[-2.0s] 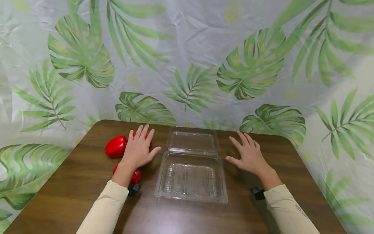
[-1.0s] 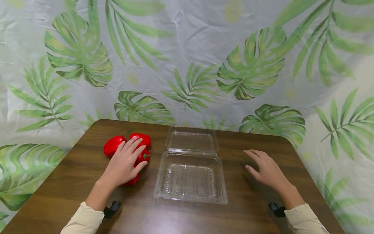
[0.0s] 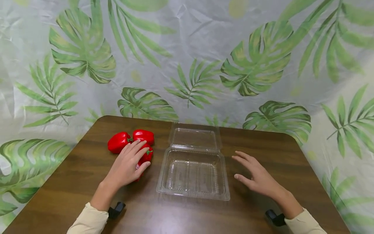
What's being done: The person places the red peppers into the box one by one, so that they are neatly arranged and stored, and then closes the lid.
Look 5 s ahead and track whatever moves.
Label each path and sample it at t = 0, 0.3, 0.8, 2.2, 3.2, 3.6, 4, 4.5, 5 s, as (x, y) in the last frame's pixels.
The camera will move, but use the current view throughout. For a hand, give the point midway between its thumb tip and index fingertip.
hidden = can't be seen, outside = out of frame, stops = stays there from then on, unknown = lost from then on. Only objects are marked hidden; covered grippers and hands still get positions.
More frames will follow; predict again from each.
left hand: (152, 156) (152, 156) (149, 156) (133, 161) (134, 164) (134, 167) (135, 167) (133, 168) (132, 169)
right hand: (234, 165) (228, 171) (225, 175) unknown

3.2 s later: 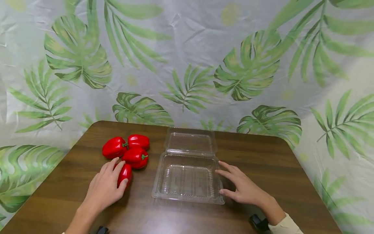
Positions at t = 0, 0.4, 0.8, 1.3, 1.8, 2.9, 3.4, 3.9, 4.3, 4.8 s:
red bell pepper: (123, 175) (123, 175) (122, 175) (120, 175) (119, 176) (130, 169) (140, 165) (148, 162) (155, 160) (167, 160)
left hand: (129, 169) (128, 172) (129, 172) (127, 173) (126, 174) (138, 169) (147, 166) (157, 163) (164, 162) (175, 163)

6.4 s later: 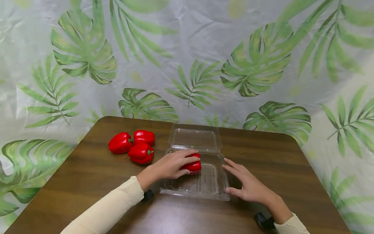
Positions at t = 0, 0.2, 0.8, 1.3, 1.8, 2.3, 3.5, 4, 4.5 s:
red bell pepper: (190, 163) (191, 163) (197, 164) (203, 165) (205, 165) stops
left hand: (197, 165) (198, 165) (201, 164) (205, 166) (207, 166) (208, 166) (165, 140) (141, 139) (127, 138)

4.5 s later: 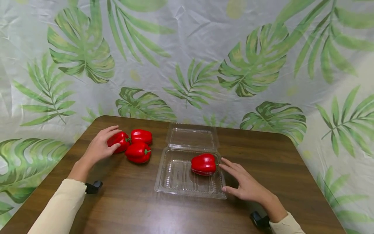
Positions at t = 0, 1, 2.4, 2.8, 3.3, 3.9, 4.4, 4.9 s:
red bell pepper: (117, 142) (117, 143) (115, 142) (113, 142) (111, 135) (130, 130) (140, 133) (153, 142)
left hand: (124, 138) (123, 141) (120, 141) (117, 141) (115, 134) (134, 131) (143, 134) (157, 143)

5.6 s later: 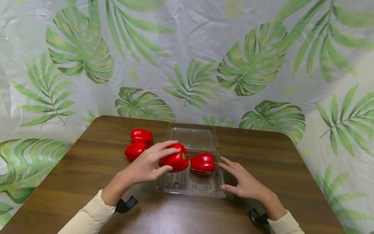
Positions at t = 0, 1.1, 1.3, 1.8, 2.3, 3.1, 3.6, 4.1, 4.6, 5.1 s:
red bell pepper: (174, 158) (180, 170) (181, 173) (185, 177) (191, 179) (194, 180) (196, 180) (197, 181) stops
left hand: (178, 159) (186, 171) (187, 173) (191, 176) (197, 179) (200, 181) (202, 182) stops

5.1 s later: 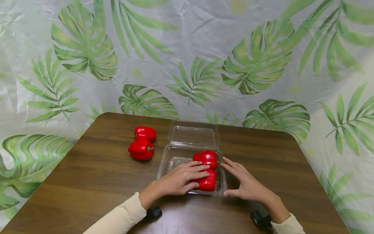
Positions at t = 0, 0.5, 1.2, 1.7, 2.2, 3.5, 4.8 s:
left hand: (207, 179) (208, 178) (205, 175) (168, 151) (147, 146) (144, 150) (144, 153)

